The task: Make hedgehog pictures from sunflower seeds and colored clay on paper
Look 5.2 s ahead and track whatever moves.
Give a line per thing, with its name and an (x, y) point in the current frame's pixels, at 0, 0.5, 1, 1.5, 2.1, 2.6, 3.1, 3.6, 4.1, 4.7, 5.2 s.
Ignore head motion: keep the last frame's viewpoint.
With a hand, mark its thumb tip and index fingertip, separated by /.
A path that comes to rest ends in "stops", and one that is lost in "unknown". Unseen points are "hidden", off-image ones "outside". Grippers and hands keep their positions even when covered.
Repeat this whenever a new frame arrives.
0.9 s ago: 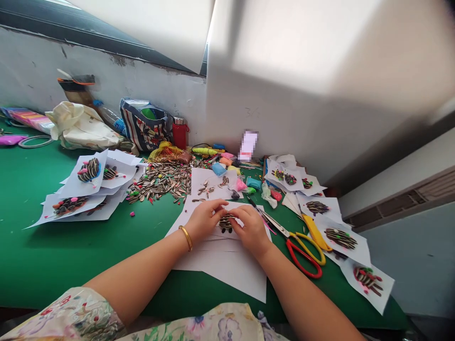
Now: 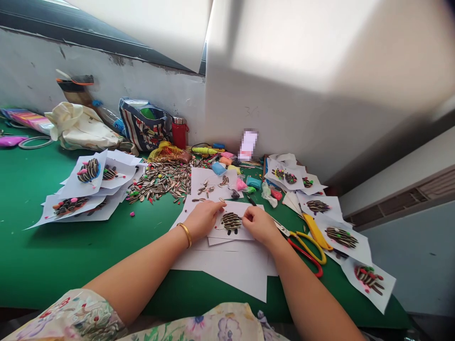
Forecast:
left hand: (217, 212)/(227, 206) (218, 212)/(227, 207) (217, 212)/(227, 207) (217, 212)/(227, 207) (215, 207)/(221, 206) (184, 187)/(189, 184) (182, 184)/(184, 186) (183, 184)/(181, 183) (183, 188)/(183, 189) stops
right hand: (246, 220)/(246, 222) (245, 219)/(245, 222) (243, 220)/(243, 223) (243, 219)/(243, 222) (245, 214)/(242, 219) (244, 215)/(240, 219) (241, 215)/(236, 218) (240, 216)/(235, 218) (240, 216)/(235, 218) (240, 216)/(234, 218) (242, 220)/(234, 212)

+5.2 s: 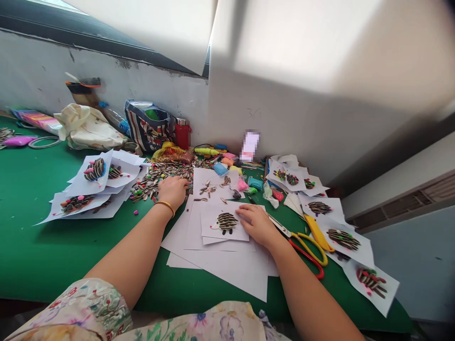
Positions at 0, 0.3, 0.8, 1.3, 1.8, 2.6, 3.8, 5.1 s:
striped sunflower seed: hidden hidden (192, 181) (219, 200) (223, 196) (220, 197) hidden hidden
left hand: (186, 186)/(187, 188) (187, 188)/(187, 188) (191, 182)/(192, 184) (217, 201)/(218, 203) (220, 204)/(224, 198) (217, 202)/(221, 197) stops
right hand: (243, 220)/(235, 212) (244, 218)/(235, 213) (243, 218)/(235, 211) (242, 214)/(241, 215) (239, 208)/(236, 205) (241, 218)/(241, 220) (237, 217)/(236, 219) (237, 216)/(232, 216)

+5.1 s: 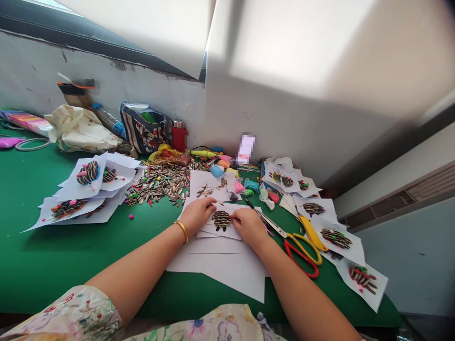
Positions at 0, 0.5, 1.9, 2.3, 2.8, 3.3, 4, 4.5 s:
striped sunflower seed: hidden (218, 203) (230, 217) (234, 221) stops
left hand: (215, 207)/(216, 203) (217, 204)/(218, 205) (231, 217)/(229, 215) (220, 206)/(222, 206) (214, 207)/(218, 207) (215, 208)/(219, 209) stops
right hand: (234, 219)/(229, 218) (237, 218)/(233, 215) (233, 218)/(231, 219) (238, 222)/(236, 224) stops

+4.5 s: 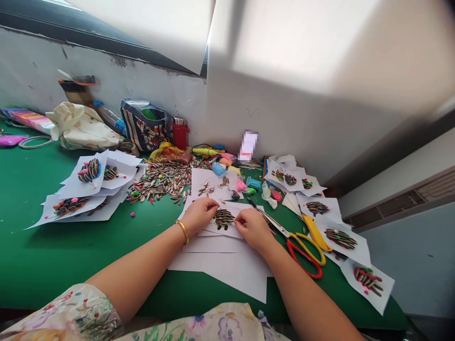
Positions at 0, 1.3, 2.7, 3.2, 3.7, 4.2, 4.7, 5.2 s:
left hand: (217, 208)/(219, 210) (217, 208)/(220, 210) (217, 208)/(220, 210) (217, 208)/(220, 210) (207, 196)/(209, 197) (162, 180)/(162, 177) (165, 181)/(161, 182) (166, 181)/(163, 182)
right hand: (237, 221)/(237, 224) (236, 223)/(236, 224) (234, 223)/(231, 223) (234, 223)/(230, 222) (236, 218)/(233, 218) (235, 218)/(233, 220) (239, 215)/(235, 216) (242, 218)/(232, 211)

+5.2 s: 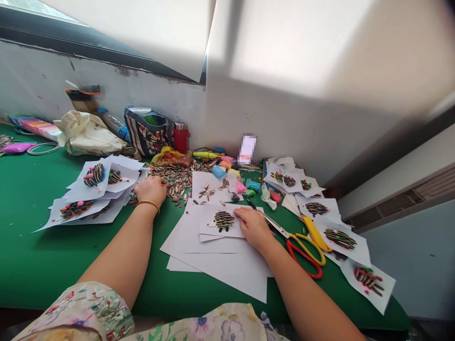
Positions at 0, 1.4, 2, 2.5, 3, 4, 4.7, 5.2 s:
striped sunflower seed: (166, 182) (230, 214) (235, 216) (232, 221) stops
left hand: (168, 184)/(165, 185) (223, 213)/(227, 214) (221, 239)/(229, 206) stops
right hand: (242, 220)/(232, 212) (233, 219)/(230, 215) (240, 217)/(238, 219) (235, 225)/(234, 227) (234, 225)/(234, 227) (233, 224)/(233, 225) (233, 225)/(227, 222) (236, 221)/(229, 214)

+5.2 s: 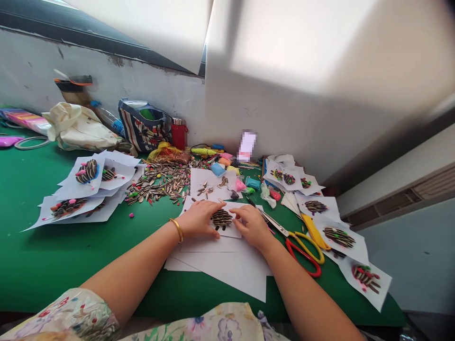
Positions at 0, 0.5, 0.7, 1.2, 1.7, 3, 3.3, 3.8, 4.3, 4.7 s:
green clay in clear wrapper: (249, 190) (249, 190) (249, 190) (249, 190) (249, 190) (230, 209) (229, 210) (232, 208) stops
left hand: (218, 239)/(227, 204) (220, 238)/(228, 213) (219, 238)/(228, 209) (224, 223)/(227, 204) (212, 199)/(217, 199) (223, 206)/(221, 198) (224, 205)/(217, 201) (224, 206)/(222, 202) (220, 202)/(218, 200) (224, 209)/(219, 200)
right hand: (235, 220)/(228, 212) (236, 219)/(226, 214) (238, 218)/(228, 210) (241, 214)/(234, 207) (250, 195)/(250, 192) (229, 213)/(227, 205) (230, 213)/(225, 209) (236, 212)/(229, 202) (232, 213)/(227, 204) (235, 210)/(232, 204)

